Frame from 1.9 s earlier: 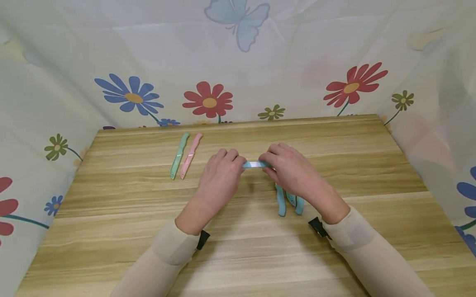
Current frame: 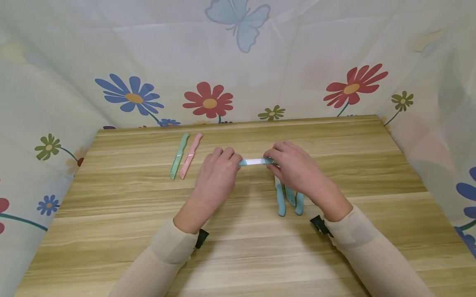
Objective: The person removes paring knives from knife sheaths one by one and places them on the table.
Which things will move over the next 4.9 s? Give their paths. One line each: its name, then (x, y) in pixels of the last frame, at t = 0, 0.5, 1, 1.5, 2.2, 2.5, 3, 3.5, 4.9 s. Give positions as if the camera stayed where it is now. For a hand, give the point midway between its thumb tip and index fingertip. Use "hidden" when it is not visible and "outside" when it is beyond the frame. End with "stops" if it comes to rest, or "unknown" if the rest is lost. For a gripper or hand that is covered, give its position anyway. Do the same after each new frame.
blue-handled paring knife: (246, 163) (245, 162) (244, 162) (243, 161) (241, 160) (241, 160) (241, 161) (240, 163) (256, 171)
blue knife sheath: (269, 161) (269, 161) (271, 160) (273, 159) (276, 158) (278, 159) (278, 164) (273, 168) (270, 196)
left hand: (235, 163) (234, 163) (233, 163) (231, 162) (229, 162) (229, 163) (229, 164) (231, 168) (250, 184)
right hand: (260, 163) (261, 163) (262, 163) (264, 161) (267, 159) (270, 160) (268, 164) (263, 167) (262, 184)

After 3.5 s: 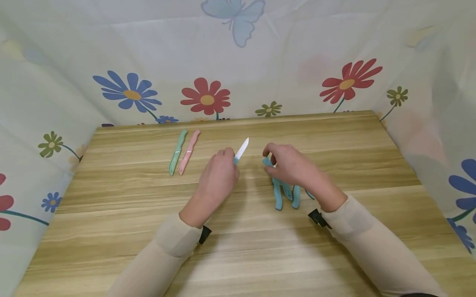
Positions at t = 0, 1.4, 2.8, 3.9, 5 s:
blue-handled paring knife: (237, 158) (253, 166) (254, 165) (257, 195) (257, 195)
blue knife sheath: (269, 163) (266, 191) (266, 195) stops
left hand: (229, 163) (247, 179) (252, 182) (236, 173) (196, 146)
right hand: (259, 163) (259, 180) (259, 178) (258, 168) (241, 165)

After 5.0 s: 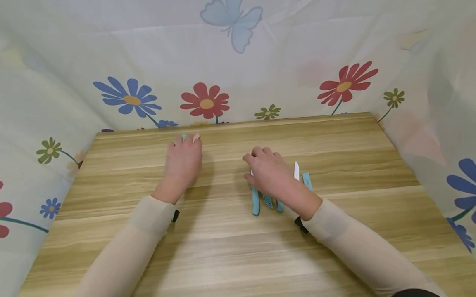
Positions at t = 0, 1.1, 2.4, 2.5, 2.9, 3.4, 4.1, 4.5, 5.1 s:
pink-handled paring knife: (196, 137) hidden (207, 160) (207, 159) (207, 158) (207, 155) (212, 148) (218, 144) (230, 148)
pink knife sheath: hidden hidden (208, 167) (208, 165) (209, 162) (210, 160) (220, 153) (228, 150) (241, 149)
left hand: (196, 149) (190, 136) (193, 141) (193, 142) (193, 143) (195, 144) (197, 138) (198, 133) (205, 136)
right hand: (241, 167) (238, 168) (210, 171) (207, 172) (210, 167) (215, 167) (224, 162) (230, 158) (244, 155)

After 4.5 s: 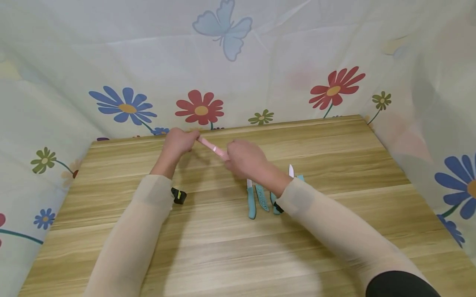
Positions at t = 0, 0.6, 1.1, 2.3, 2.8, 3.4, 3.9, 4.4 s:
pink-handled paring knife: (210, 146) (219, 146) (226, 153) (239, 159) stops
pink knife sheath: (222, 154) (235, 153) (246, 157) (257, 157) stops
left hand: (193, 138) (200, 141) (208, 151) (222, 158) (220, 158) (221, 153) (231, 158) (232, 161)
right hand: (225, 162) (238, 158) (248, 162) (260, 159) (259, 160) stops

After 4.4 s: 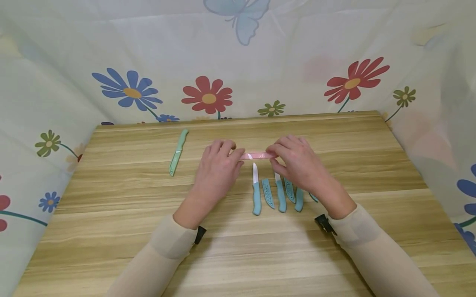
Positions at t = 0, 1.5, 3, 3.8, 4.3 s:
right hand: (264, 157) (254, 162) (254, 164) unknown

